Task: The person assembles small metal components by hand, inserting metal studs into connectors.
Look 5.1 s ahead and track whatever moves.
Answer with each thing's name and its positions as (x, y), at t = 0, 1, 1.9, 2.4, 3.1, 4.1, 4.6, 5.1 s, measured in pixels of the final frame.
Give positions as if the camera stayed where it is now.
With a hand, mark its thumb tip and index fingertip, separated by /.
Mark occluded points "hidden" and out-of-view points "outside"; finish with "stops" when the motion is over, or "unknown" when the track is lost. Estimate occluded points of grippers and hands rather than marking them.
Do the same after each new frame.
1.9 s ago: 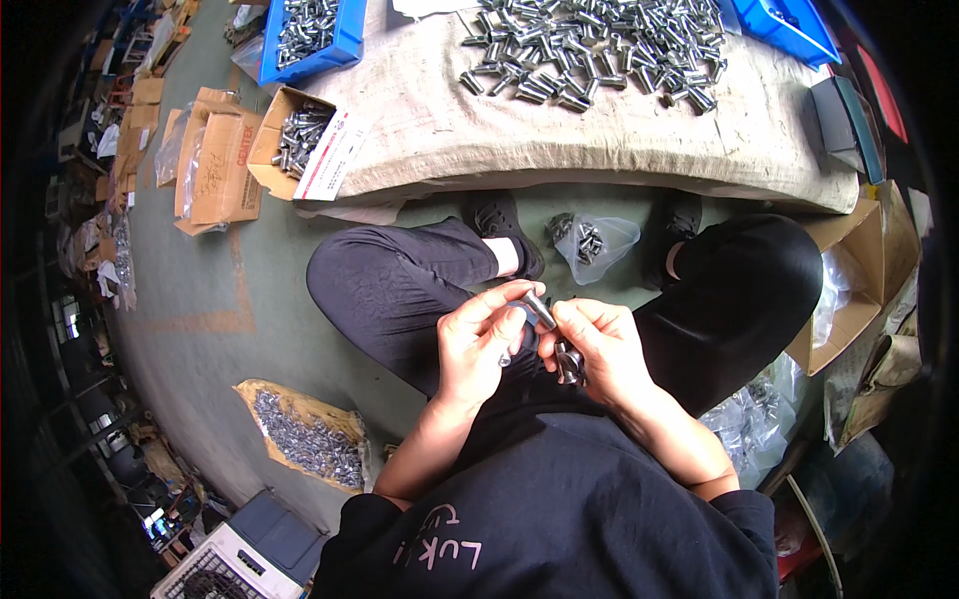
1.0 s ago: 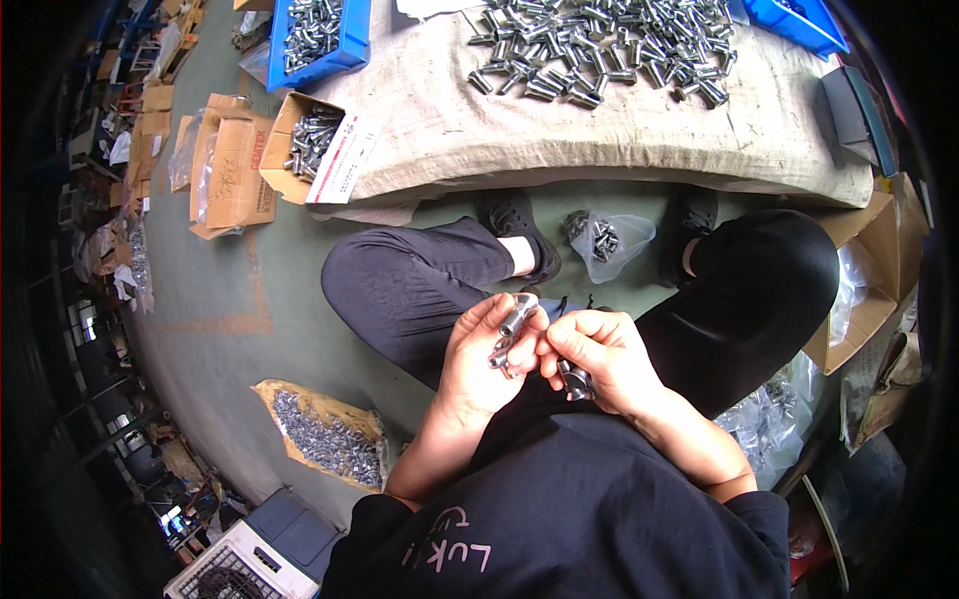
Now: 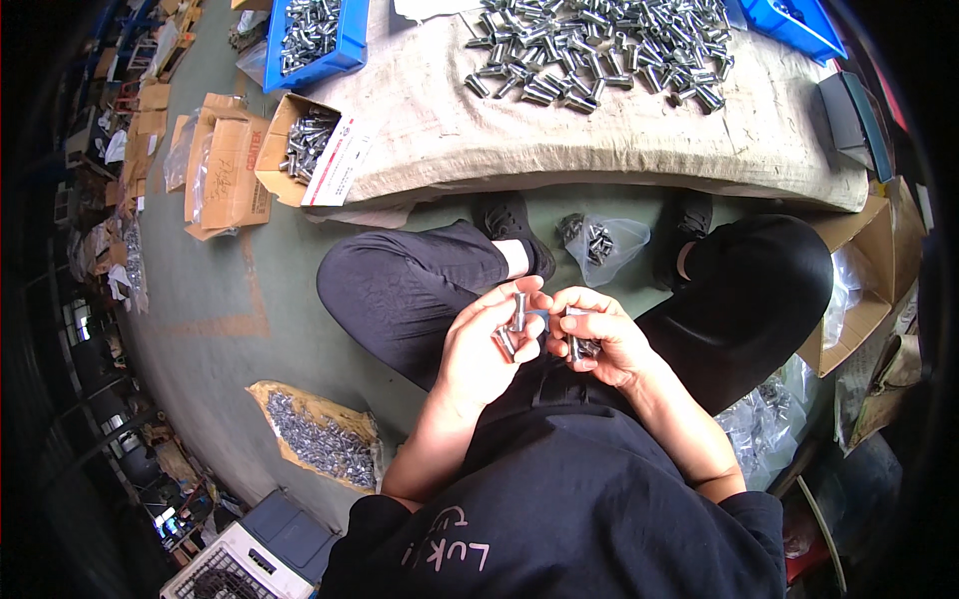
handful of silver metal studs: (581, 338) (586, 336) (585, 335) (580, 344) (551, 349) (588, 323) (585, 323) (604, 316)
left hand: (505, 297)/(534, 279) (535, 331)/(533, 302) (533, 326)/(533, 297) (546, 331)/(545, 307) (504, 302)/(512, 269) (521, 303)/(527, 282) (534, 309)/(531, 286) (541, 291)/(542, 261)
right hand: (568, 320)/(558, 308) (569, 323)/(562, 306) (570, 322)/(561, 303) (573, 307)/(564, 295) (530, 336)/(520, 326) (557, 325)/(561, 301) (561, 317)/(563, 296) (603, 301)/(596, 286)

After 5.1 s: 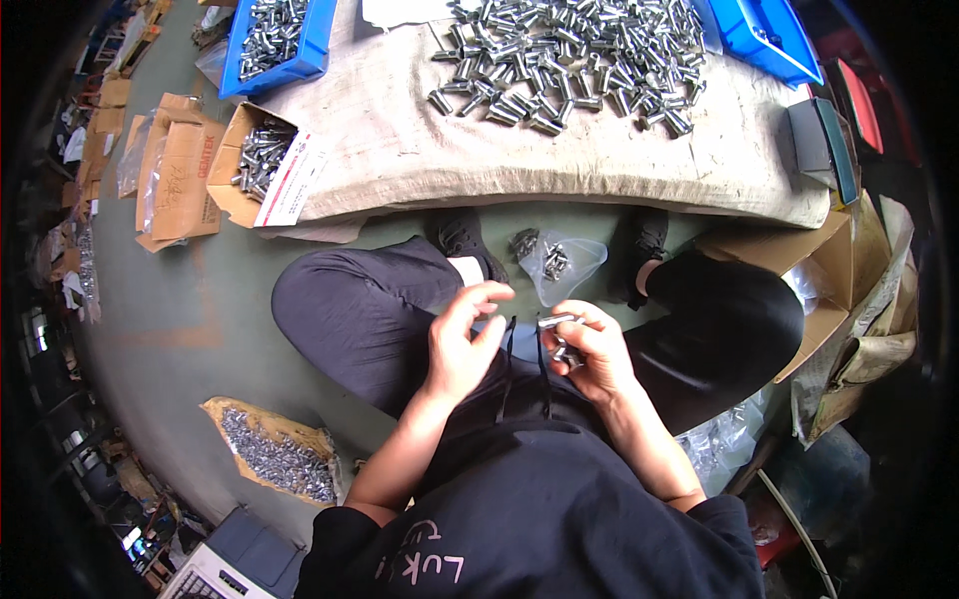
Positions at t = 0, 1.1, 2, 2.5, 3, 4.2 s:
left hand: (500, 315)/(501, 287) (532, 253)/(532, 237) (530, 256)/(512, 243) (470, 183)/(462, 164) (652, 96)/(629, 26) (586, 44)/(593, 18)
right hand: (563, 326)/(555, 311) (591, 275)/(611, 282) (585, 277)/(608, 283) (628, 254)/(642, 245) (598, 276)/(592, 269) (573, 272)/(572, 270)

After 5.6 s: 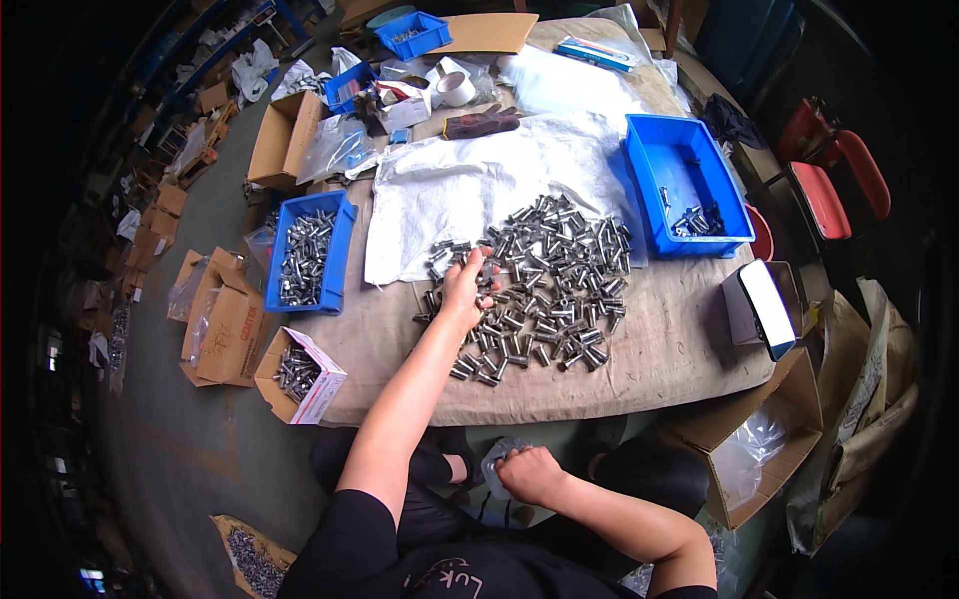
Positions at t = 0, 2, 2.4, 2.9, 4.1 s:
handful of silver metal connectors: (482, 280) (437, 537) (423, 544) (427, 542) (431, 548)
left hand: (476, 248)/(487, 251) (441, 519)/(467, 530) (420, 523)/(437, 530) (423, 515)/(443, 524) (423, 519)/(447, 525)
right hand: (509, 473)/(511, 471) (445, 511)/(427, 499) (460, 507)/(449, 498) (454, 531)/(450, 516) (455, 545)/(455, 534)

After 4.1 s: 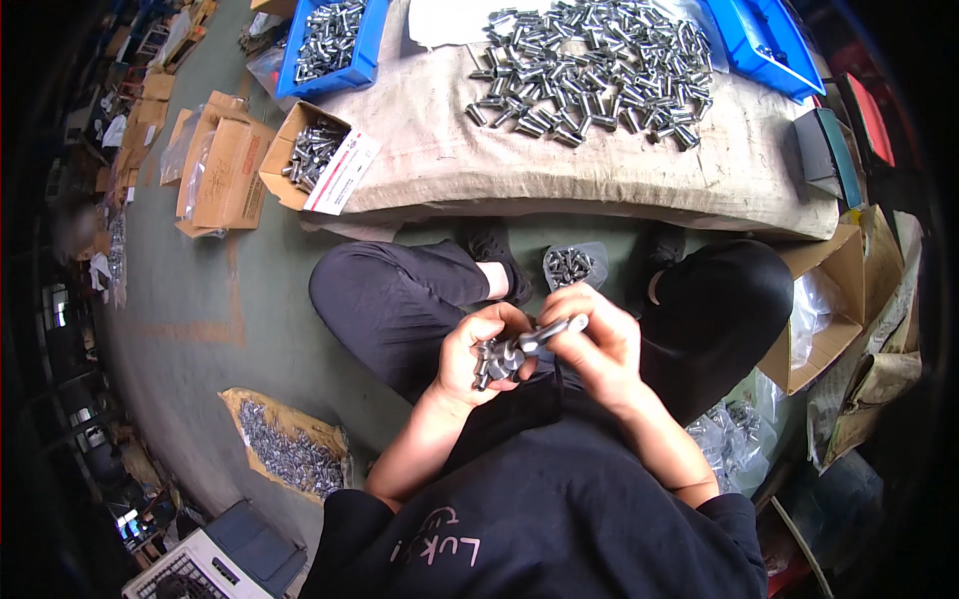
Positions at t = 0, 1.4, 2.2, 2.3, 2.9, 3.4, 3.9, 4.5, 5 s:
handful of silver metal connectors: (499, 361) (507, 367) (514, 338) (514, 338) (505, 380) (501, 392) (484, 350) (496, 351) (504, 338)
left hand: (490, 317)/(523, 323) (506, 311)/(545, 319) (524, 338)/(532, 302) (522, 340)/(532, 302) (526, 335)/(551, 301) (524, 353)/(563, 312) (476, 321)/(502, 320) (481, 310)/(517, 311) (483, 304)/(519, 306)
right hand: (554, 339)/(552, 322) (550, 308)/(531, 323) (522, 355)/(527, 331) (518, 356)/(523, 331) (576, 318)/(573, 312) (541, 344)/(523, 340) (533, 341)/(535, 329) (571, 334)/(560, 326) (555, 324)/(551, 315)

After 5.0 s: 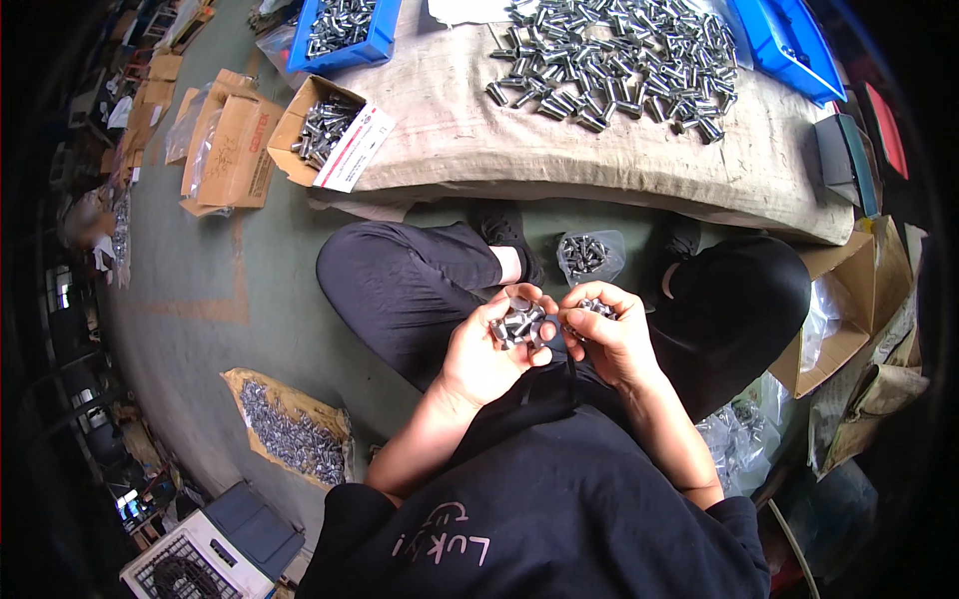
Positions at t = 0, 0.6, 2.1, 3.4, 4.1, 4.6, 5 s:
handful of silver metal connectors: (518, 325) (516, 326) (520, 341) (526, 343) (530, 349) (511, 337) (529, 339)
left hand: (497, 289)/(535, 292) (490, 311)/(531, 309) (491, 289)/(546, 306) (565, 351)/(546, 309) (511, 360)/(555, 320) (529, 336)/(542, 312) (547, 349)/(542, 326)
right hand: (572, 313)/(568, 303) (521, 366)/(519, 340) (558, 331)/(555, 314) (541, 343)/(546, 326) (603, 335)/(577, 314) (586, 325)/(572, 327) (557, 345)/(547, 323)

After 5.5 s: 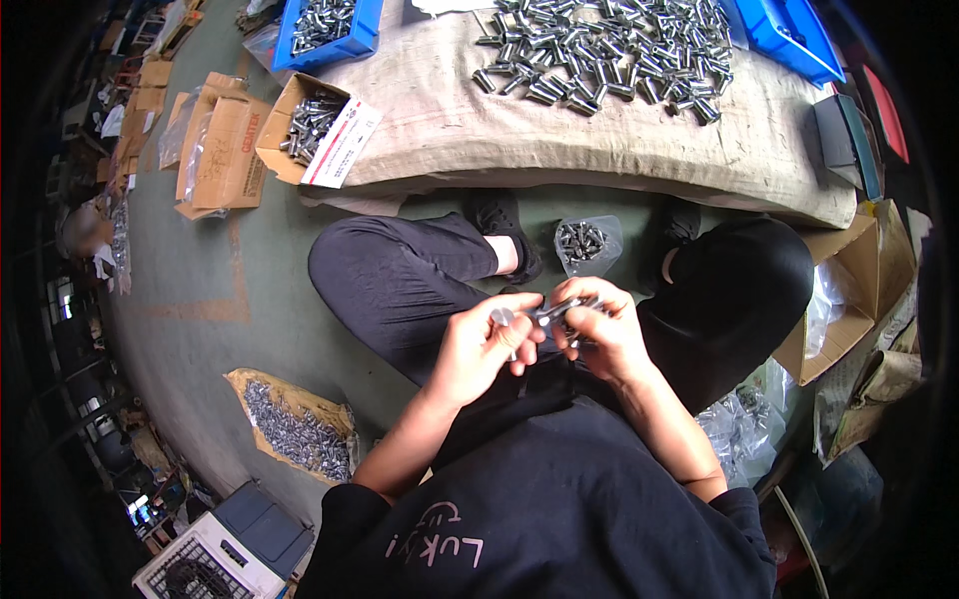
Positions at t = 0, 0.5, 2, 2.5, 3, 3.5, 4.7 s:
handful of silver metal connectors: (505, 322) (502, 307) (520, 319) (511, 350) (514, 353) (520, 367) (505, 331)
left hand: (525, 319)/(537, 306) (494, 284)/(521, 276) (517, 279)/(553, 274) (504, 288)/(533, 318) (520, 302)/(543, 316) (537, 323)/(563, 344) (513, 301)/(512, 293)
right hand: (571, 317)/(563, 302) (572, 316)/(565, 305) (530, 334)/(543, 315) (575, 305)/(570, 281) (565, 325)/(561, 298) (588, 297)/(580, 286) (544, 322)/(546, 306)

